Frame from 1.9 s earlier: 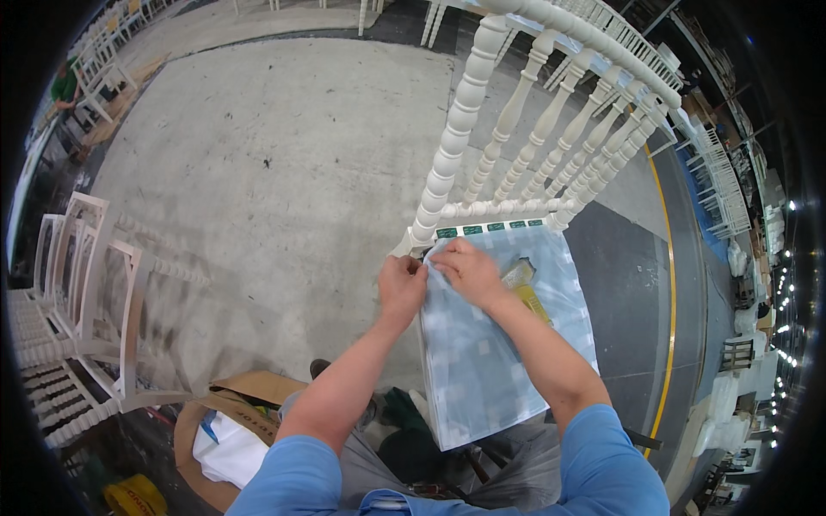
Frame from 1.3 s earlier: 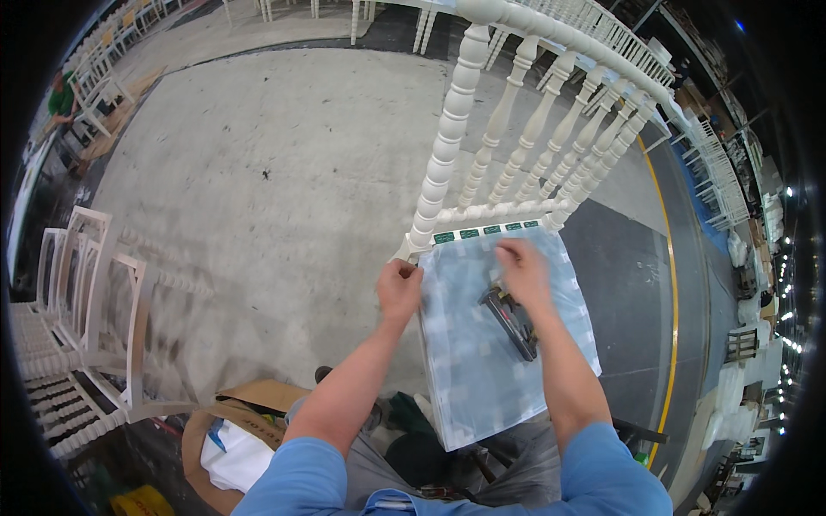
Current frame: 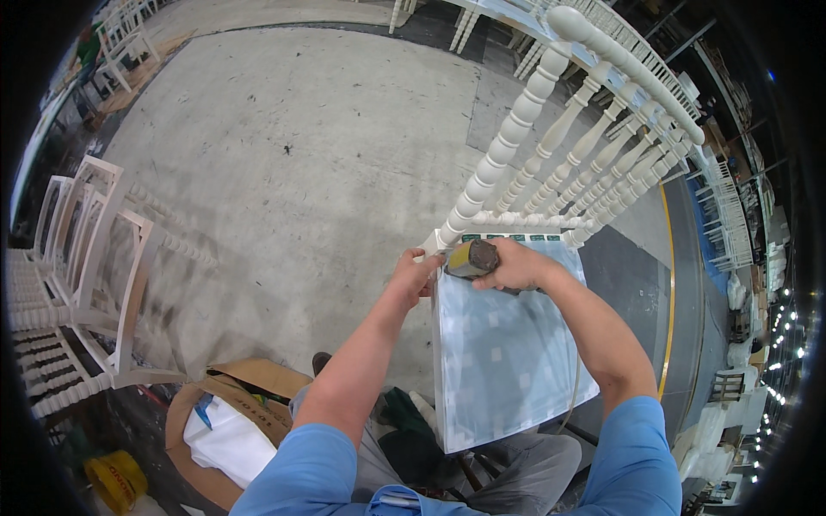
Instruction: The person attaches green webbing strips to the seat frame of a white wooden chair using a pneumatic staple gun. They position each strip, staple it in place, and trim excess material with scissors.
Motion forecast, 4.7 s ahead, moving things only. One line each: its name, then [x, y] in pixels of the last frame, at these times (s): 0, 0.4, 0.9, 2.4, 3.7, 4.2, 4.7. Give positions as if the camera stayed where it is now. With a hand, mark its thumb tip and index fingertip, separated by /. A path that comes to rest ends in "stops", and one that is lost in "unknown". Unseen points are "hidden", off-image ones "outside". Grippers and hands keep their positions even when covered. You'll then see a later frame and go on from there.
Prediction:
white chair with pale blue seat cover: [514, 299] [514, 299] [514, 299] [514, 299] [500, 182] outside outside
yellow pneumatic staple gun: [475, 262] [518, 279] [695, 466] hidden hidden hidden hidden
left hand: [445, 257]/[422, 251] [440, 255]/[422, 251] [432, 250]/[434, 249] [410, 425]/[401, 408] outside unknown
right hand: [474, 287]/[466, 258] [477, 300]/[466, 259] [709, 453]/[700, 447] [709, 292]/[685, 280] [736, 143]/[706, 143] unknown

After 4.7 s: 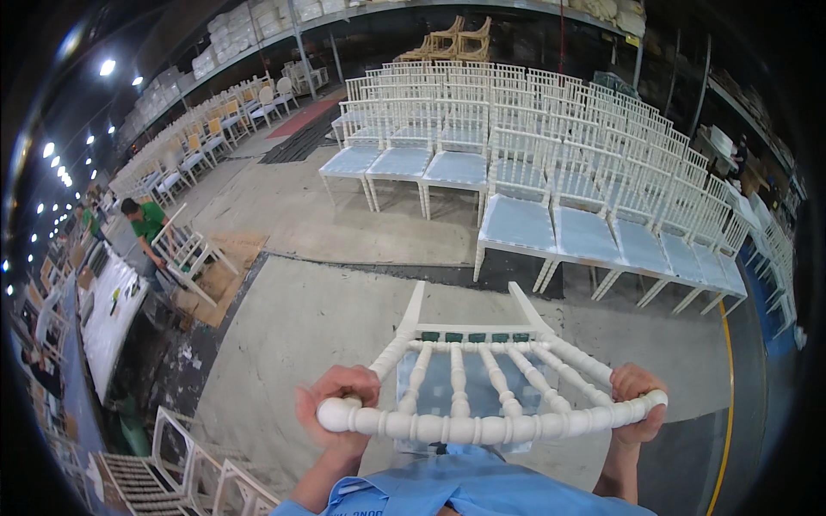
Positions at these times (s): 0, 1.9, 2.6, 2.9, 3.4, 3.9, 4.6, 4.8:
white chair with pale blue seat cover: [471, 381] [423, 149] [444, 168] [448, 172] [449, 173] [449, 177] [456, 186] [459, 187]
left hand: [293, 391]/[370, 390] [395, 128]/[405, 132] [434, 117]/[436, 124] [435, 128]/[435, 124] stops
right hand: [664, 409]/[630, 406] [476, 133]/[474, 138] [446, 239]/[442, 253] [428, 247]/[422, 257] [434, 236]/[430, 244] [413, 245]/[409, 250] [436, 251]/[429, 251] [445, 252]/[436, 254]

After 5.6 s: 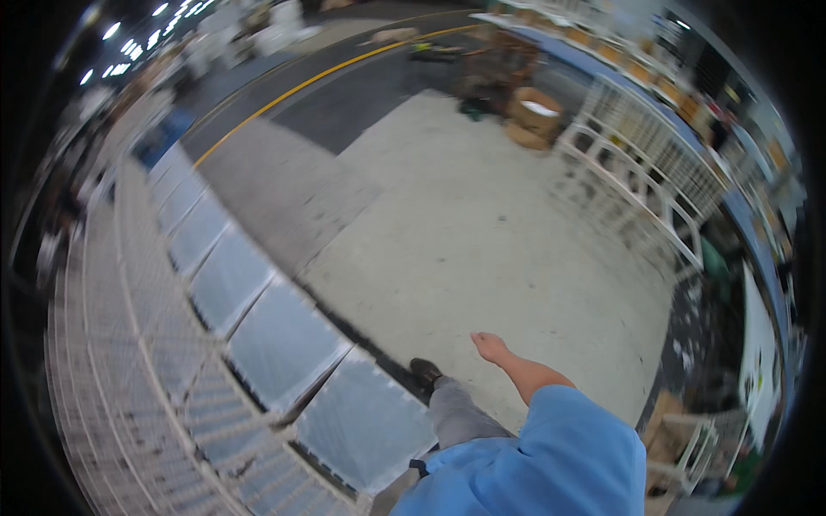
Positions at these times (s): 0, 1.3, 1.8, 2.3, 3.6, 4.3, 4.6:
white wooden chair frame: [626, 187] [626, 187] [626, 187] [626, 187] [623, 135] [502, 50] [458, 77]
left hand: outside [486, 202]/[470, 207] [528, 85]/[522, 87] [630, 95]/[632, 90] [623, 26]/[612, 31] [422, 11]/[404, 17] [418, 39]/[420, 56]
right hand: [472, 335]/[476, 337] [618, 302]/[609, 316] [616, 227]/[606, 235] [613, 187]/[606, 198] [614, 176]/[616, 182] [588, 74]/[593, 73] [530, 63]/[531, 63]

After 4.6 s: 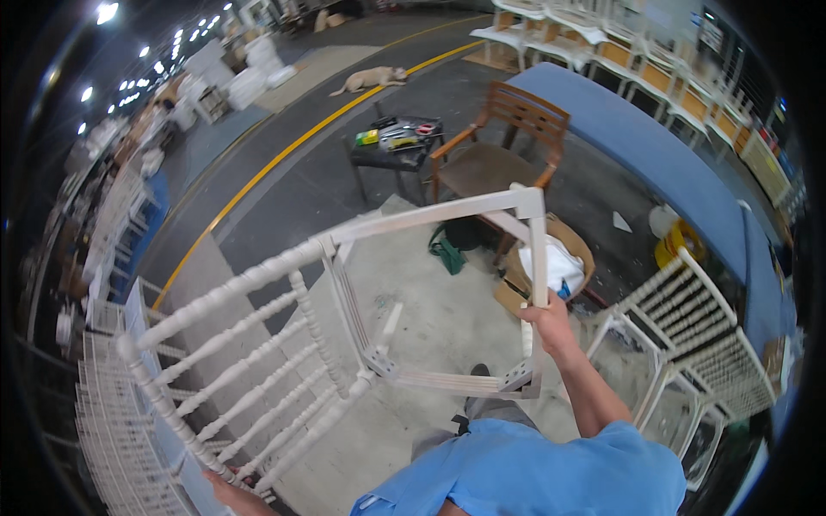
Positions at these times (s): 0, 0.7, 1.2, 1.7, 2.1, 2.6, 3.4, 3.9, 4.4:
white wooden chair frame: [368, 316] [339, 304] [342, 286] [357, 278] [355, 274] [351, 273] [382, 320] [376, 303] [373, 279]
left hand: [198, 468]/[224, 470] [241, 371]/[263, 388] [255, 334]/[272, 356] [280, 311]/[291, 337] [282, 313]/[290, 336] [285, 318]/[285, 336] [453, 256]/[439, 262] [448, 258]/[436, 265] [435, 250]/[429, 261]
right hand: [519, 315]/[525, 298] [407, 263]/[416, 259] [406, 255]/[416, 242] [479, 207]/[480, 196] [481, 214]/[481, 207] [447, 168]/[444, 166] [442, 165]/[440, 166] [432, 162]/[429, 164] [421, 157]/[416, 160]

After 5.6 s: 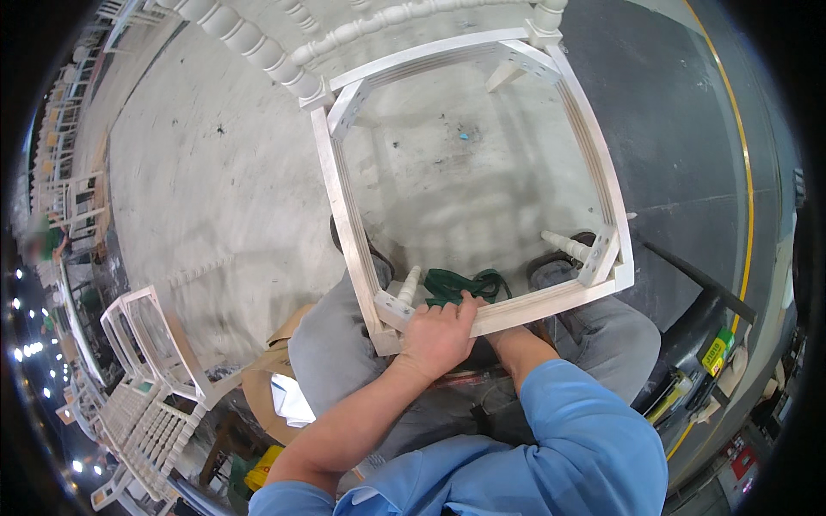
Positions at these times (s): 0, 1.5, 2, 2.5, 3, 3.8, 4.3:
white wooden chair frame: [445, 116] [447, 137] [446, 154] [446, 154] [446, 154] [439, 94] [453, 101]
green webbing strip: [458, 285] outside [659, 397] [523, 380] [530, 341] [429, 354] [473, 380]
left hand: [470, 330]/[467, 307] [499, 348]/[508, 303] [525, 350]/[524, 328] [538, 393]/[553, 383] [496, 393]/[509, 358] [425, 354]/[447, 327] [464, 383]/[504, 361]

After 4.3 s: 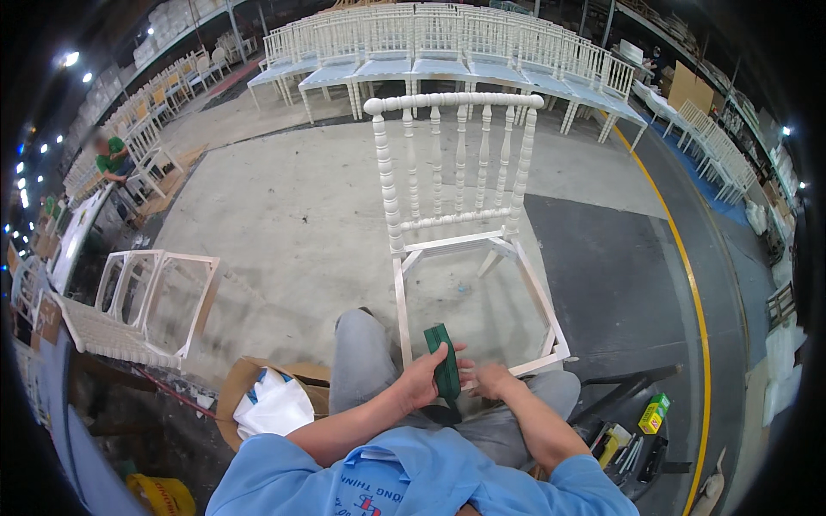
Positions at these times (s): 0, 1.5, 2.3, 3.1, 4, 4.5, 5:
yellow pneumatic staple gun: [612, 445] [612, 445] hidden hidden [606, 452] [601, 338] [424, 236]
green webbing strip: [444, 361] [449, 351] [439, 318] [434, 318] [424, 328] [435, 321] [437, 316]
left hand: [442, 343]/[464, 348] [441, 337]/[440, 326] [430, 285]/[428, 281] [419, 269]/[417, 257] [413, 265]/[411, 253] [417, 263]/[417, 252] [418, 267]/[418, 254]
right hand: [469, 395]/[469, 380] [460, 335]/[459, 324] [443, 280]/[442, 275] [424, 255]/[429, 255] [596, 456]/[608, 458] [596, 357]/[606, 344] [432, 250]/[436, 255]

